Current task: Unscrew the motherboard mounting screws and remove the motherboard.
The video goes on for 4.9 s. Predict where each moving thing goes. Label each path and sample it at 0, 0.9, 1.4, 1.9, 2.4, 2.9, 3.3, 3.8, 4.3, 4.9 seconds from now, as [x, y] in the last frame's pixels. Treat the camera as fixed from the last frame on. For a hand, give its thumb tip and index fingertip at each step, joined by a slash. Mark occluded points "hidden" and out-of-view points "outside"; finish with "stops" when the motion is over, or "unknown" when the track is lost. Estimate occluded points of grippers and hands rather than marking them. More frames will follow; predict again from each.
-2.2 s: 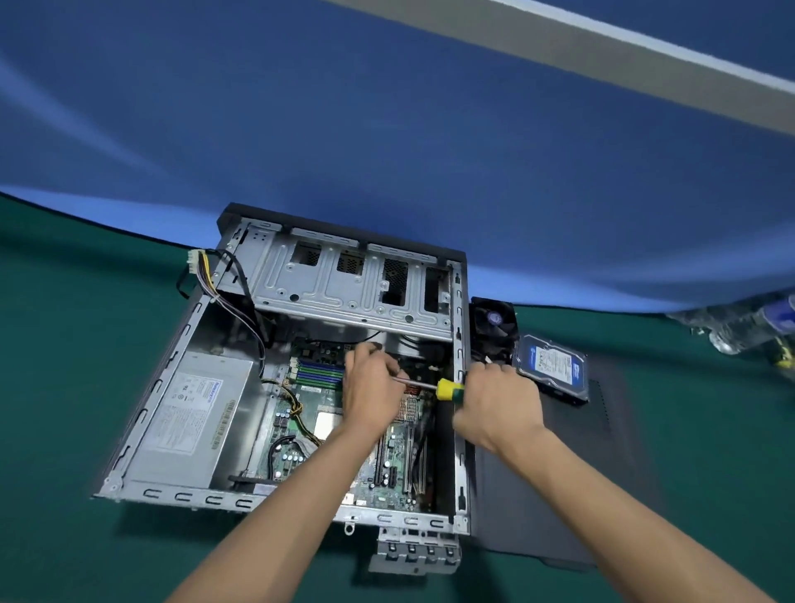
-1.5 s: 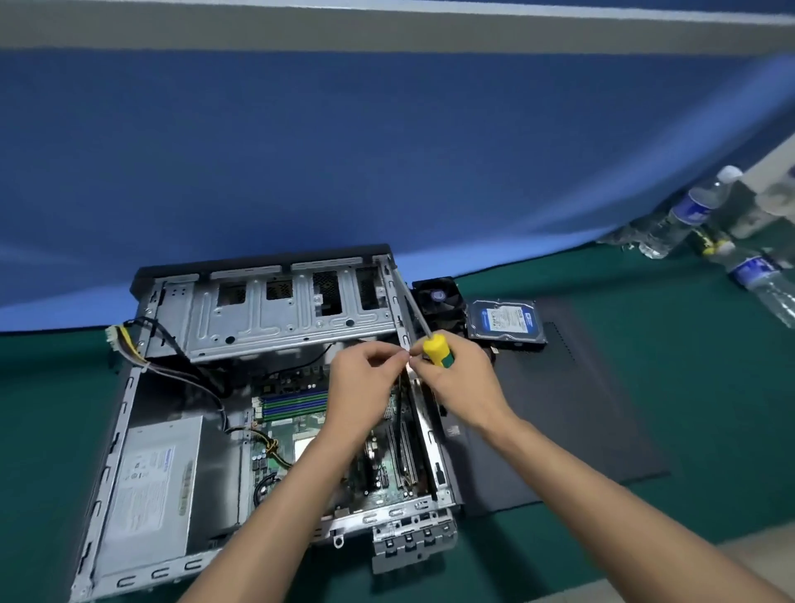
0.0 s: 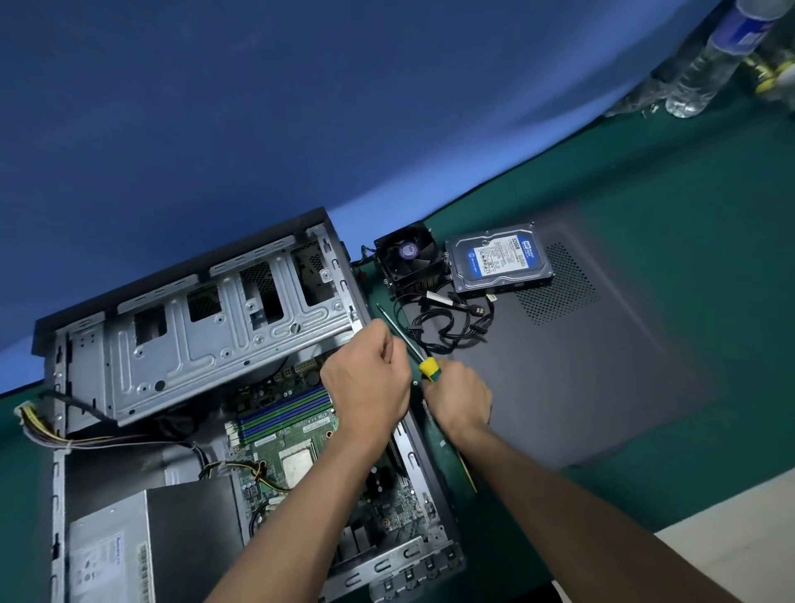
yellow and green screwdriver: [429, 367] [391, 386] [325, 441] [358, 502] [359, 507] [358, 512] [358, 513] [360, 520] [361, 518] [336, 541]
left hand: [385, 341]/[382, 363] [326, 379]/[322, 361] [331, 448]/[346, 445] [336, 457]/[350, 471] [333, 451]/[348, 463] [330, 442]/[344, 453] [328, 440]/[343, 453] stops
right hand: [429, 375]/[426, 379] [394, 404]/[390, 369] [315, 394]/[323, 397] [347, 460]/[350, 456] [351, 466]/[356, 464] [351, 470]/[357, 471] [351, 470]/[354, 472] [351, 478]/[355, 480] [356, 475]/[359, 477] [292, 500]/[354, 481]

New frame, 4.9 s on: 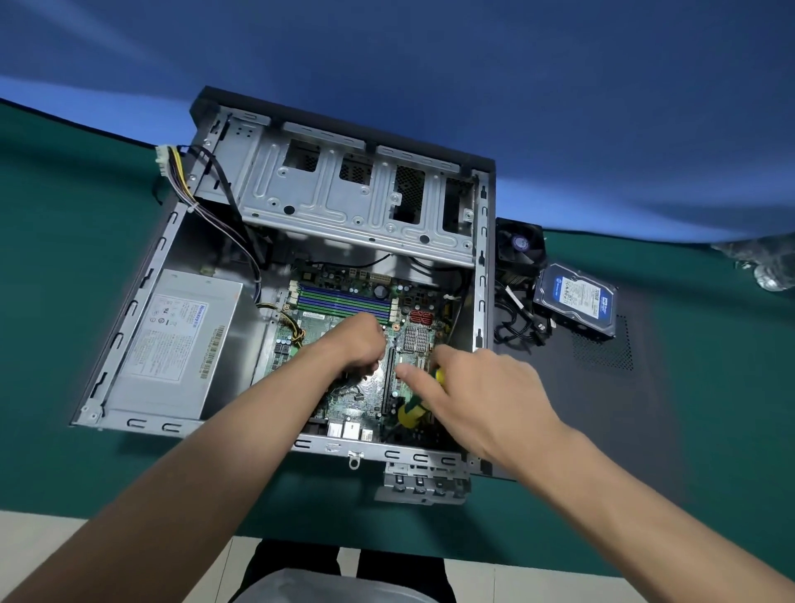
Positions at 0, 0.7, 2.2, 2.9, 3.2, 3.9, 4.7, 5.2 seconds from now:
left hand: [376, 343]/[381, 359] [376, 348]/[381, 365] [382, 350]/[385, 364] [383, 353]/[388, 365] [383, 349]/[392, 369] [391, 353]/[387, 362] [382, 416]/[380, 411] [384, 417]/[378, 409]
right hand: [396, 362]/[441, 380] [390, 384]/[409, 369] [395, 392]/[400, 376] [403, 377]/[392, 359] [411, 376]/[405, 361] [395, 368]/[392, 344] [400, 369]/[400, 349] [398, 374]/[401, 363]

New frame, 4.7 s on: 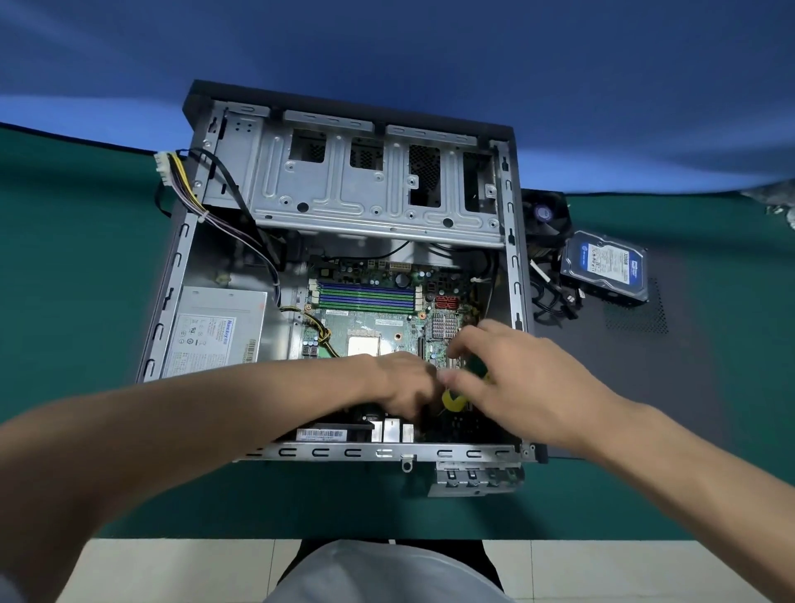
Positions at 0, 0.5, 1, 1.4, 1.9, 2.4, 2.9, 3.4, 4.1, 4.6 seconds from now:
yellow and green screwdriver: [455, 399] [455, 400] [465, 401] [488, 382] [508, 347] [528, 313] [612, 316] [636, 319] [579, 307] [501, 331]
small silver screw: hidden hidden hidden hidden hidden [431, 297] [561, 313] [596, 318] [550, 309] hidden
left hand: [419, 408]/[416, 403] [422, 409]/[415, 402] [424, 420]/[422, 413] [417, 411]/[417, 417] [410, 351]/[414, 356] [427, 298]/[427, 299] [547, 313]/[553, 317] [586, 320]/[591, 323] [526, 267]/[538, 282] [513, 263]/[526, 286]
right hand: [443, 366]/[439, 343] [442, 372]/[441, 358] [477, 376]/[477, 374] [498, 361]/[500, 358] [508, 372]/[515, 380] [511, 325]/[523, 345] [565, 315]/[580, 321] [600, 320]/[610, 324] [548, 307]/[555, 313] [488, 328]/[490, 341]

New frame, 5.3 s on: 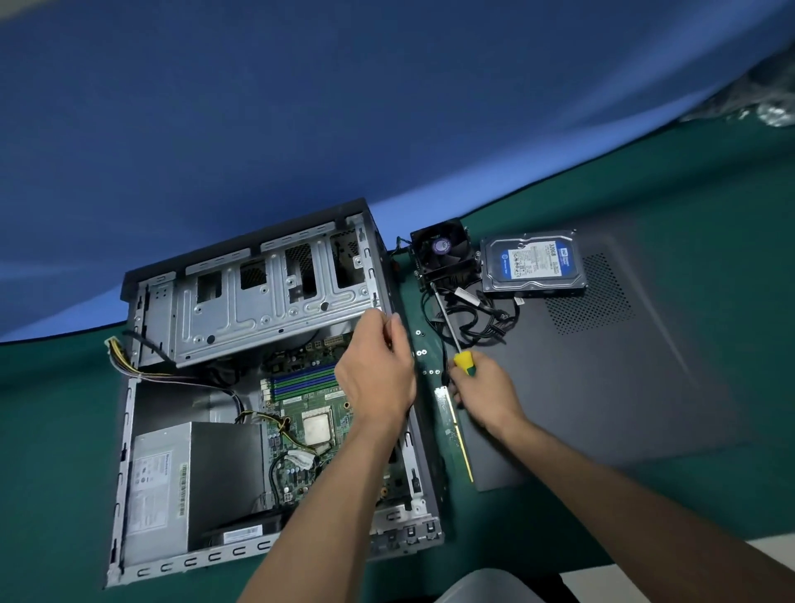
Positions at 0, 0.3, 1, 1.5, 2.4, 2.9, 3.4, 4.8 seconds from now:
yellow and green screwdriver: [463, 361] [458, 361] [294, 403] [359, 467] [371, 466] [359, 476] [368, 472] [356, 489]
left hand: [391, 313]/[395, 336] [422, 332]/[420, 310] [328, 389]/[336, 379] [352, 432]/[368, 430] [350, 426]/[360, 433] [352, 423]/[353, 432] [355, 425]/[358, 435] [358, 418]/[360, 430]
right hand: [450, 366]/[451, 374] [432, 364]/[454, 383] [302, 385]/[313, 385] [352, 432]/[358, 432] [364, 429]/[372, 432] [348, 446]/[353, 442] [354, 423]/[368, 430] [340, 463]/[357, 454]

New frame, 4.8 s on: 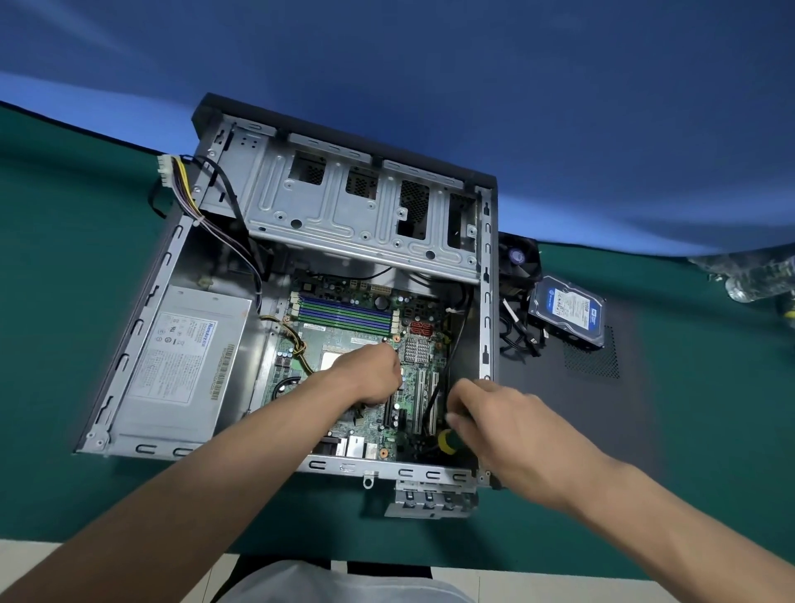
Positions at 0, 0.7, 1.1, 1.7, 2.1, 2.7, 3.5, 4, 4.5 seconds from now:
yellow and green screwdriver: [447, 440] [447, 443] [449, 441] [447, 436] [451, 425] [439, 426] [441, 433] [445, 436] [441, 430]
left hand: [390, 374]/[391, 386] [390, 375]/[392, 388] [390, 377]/[394, 389] [390, 380]/[397, 389] [393, 379]/[395, 391] [394, 376]/[398, 388] [414, 429]/[410, 432] [405, 436]/[398, 437] [383, 460]/[407, 428]
right hand: [440, 410]/[450, 408] [420, 415]/[450, 421] [441, 391]/[485, 415] [446, 415]/[445, 399] [428, 417]/[440, 401] [415, 409]/[430, 392] [428, 417]/[430, 393] [441, 424]/[438, 398] [431, 426]/[431, 406]

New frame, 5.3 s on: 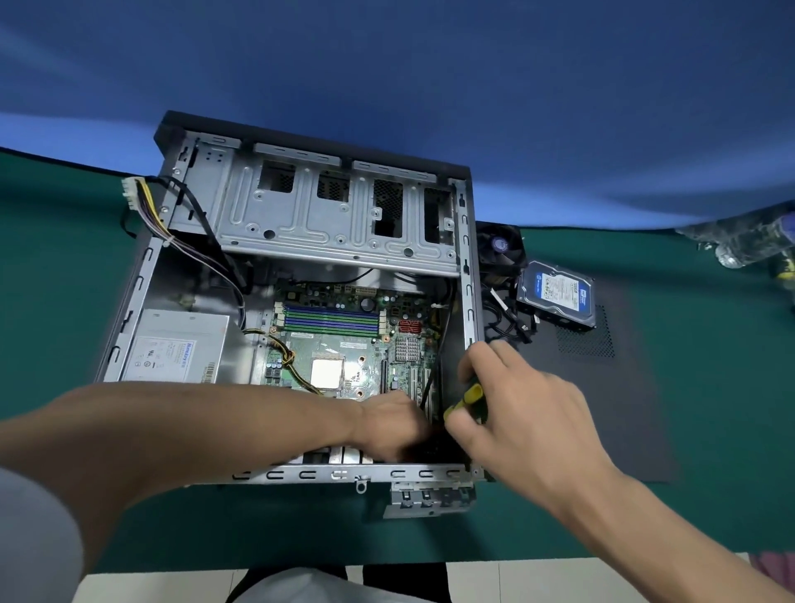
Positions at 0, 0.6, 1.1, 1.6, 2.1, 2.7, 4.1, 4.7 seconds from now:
yellow and green screwdriver: [457, 409] [460, 393] [492, 380] [556, 387] [564, 383] [476, 356] [505, 313] [373, 331]
small silver screw: hidden [378, 379] [425, 377] [517, 391] [532, 386] hidden hidden hidden
left hand: [415, 438]/[403, 438] [381, 394]/[377, 404] [424, 377]/[425, 380] [506, 386]/[515, 402] [526, 348]/[533, 391] [503, 308]/[506, 343] [448, 301]/[454, 291] [325, 324]/[342, 318]
right hand: [451, 403]/[465, 383] [486, 408]/[492, 371] [457, 385]/[492, 401] [515, 390]/[531, 396] [533, 381]/[546, 392] [468, 361]/[469, 371] [525, 333]/[530, 326] [393, 300]/[414, 311]

